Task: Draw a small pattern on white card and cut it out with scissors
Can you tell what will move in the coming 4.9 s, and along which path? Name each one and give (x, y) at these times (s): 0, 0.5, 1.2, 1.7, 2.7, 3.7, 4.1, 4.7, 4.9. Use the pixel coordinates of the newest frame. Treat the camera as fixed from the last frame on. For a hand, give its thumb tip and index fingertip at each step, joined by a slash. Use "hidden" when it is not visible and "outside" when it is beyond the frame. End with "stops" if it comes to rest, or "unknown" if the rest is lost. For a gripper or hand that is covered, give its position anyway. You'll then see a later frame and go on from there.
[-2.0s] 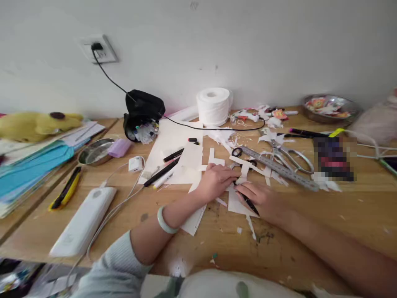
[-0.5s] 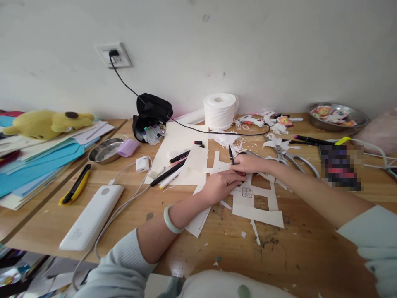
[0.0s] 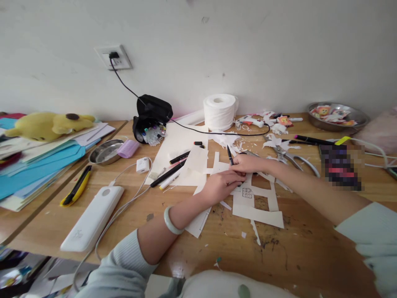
black drawing pen: (230, 157) (239, 154) (263, 178) (262, 178) (261, 178) (261, 180) (257, 192) (254, 199) (256, 196)
left hand: (240, 183)/(247, 181) (240, 182)/(246, 181) (230, 180)/(239, 179) (231, 181)/(240, 179) stops
right hand: (230, 170)/(240, 173) (234, 162)/(237, 167) (253, 176)/(250, 184) (252, 177)/(249, 184) (251, 179)/(248, 186) (250, 180)/(246, 188) (244, 192)/(237, 189) stops

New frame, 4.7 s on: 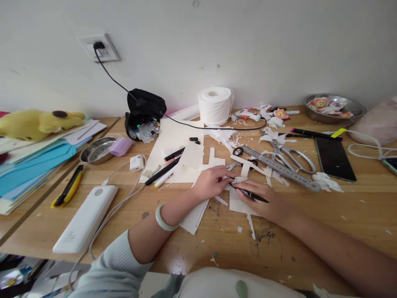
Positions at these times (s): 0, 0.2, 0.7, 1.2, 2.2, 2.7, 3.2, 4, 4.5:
black drawing pen: (250, 195) (252, 191) (256, 182) (247, 183) (239, 183) stops
right hand: (239, 192)/(230, 189) (240, 189)/(232, 188) (243, 181)/(237, 180) (247, 179)/(255, 191) outside outside unknown

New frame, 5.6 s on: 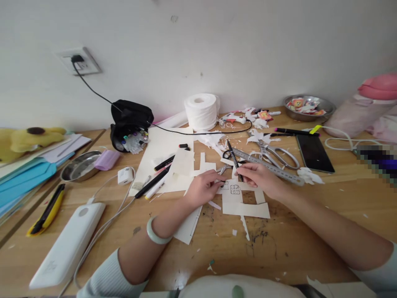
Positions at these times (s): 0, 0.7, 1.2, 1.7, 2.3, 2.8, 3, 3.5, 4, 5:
black drawing pen: (235, 161) (243, 167) (244, 169) (241, 172) (241, 173) (243, 183) (240, 193) (237, 199) (238, 198) (242, 171)
right hand: (235, 170)/(238, 178) (230, 176)/(230, 176) (230, 175)/(227, 178) (230, 177)/(226, 181) (230, 179)/(229, 182) (230, 187)/(226, 187) (229, 193)/(223, 193) (227, 194)/(221, 195) (229, 194)/(223, 194) (232, 176)/(230, 181)

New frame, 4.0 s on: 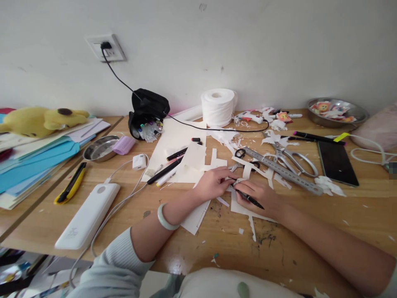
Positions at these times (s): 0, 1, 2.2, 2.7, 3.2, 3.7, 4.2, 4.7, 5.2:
black drawing pen: (248, 198) (255, 171) (256, 172) (252, 173) (252, 173) (251, 170) (241, 169) (244, 179) (242, 184)
left hand: (231, 179)/(239, 179) (231, 180)/(239, 178) (230, 176)/(237, 174) (227, 173)/(234, 171) stops
right hand: (239, 192)/(233, 192) (243, 176)/(240, 180) (243, 175)/(241, 180) (240, 177)/(235, 179) (240, 177)/(235, 180) (241, 175)/(247, 184) (239, 176)/(252, 187) (238, 177)/(254, 190) (240, 178)/(253, 191)

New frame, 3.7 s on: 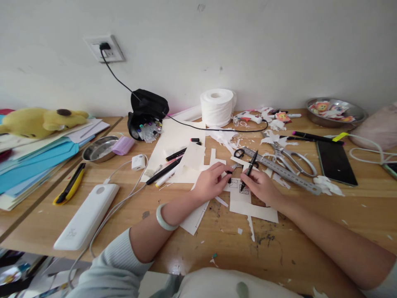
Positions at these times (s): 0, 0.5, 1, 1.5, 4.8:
black drawing pen: (249, 171) (240, 169) (243, 179) (241, 184) (241, 183)
right hand: (240, 175)/(246, 184) (238, 176)/(251, 187) (237, 177)/(252, 190) (239, 178)/(252, 191) unknown

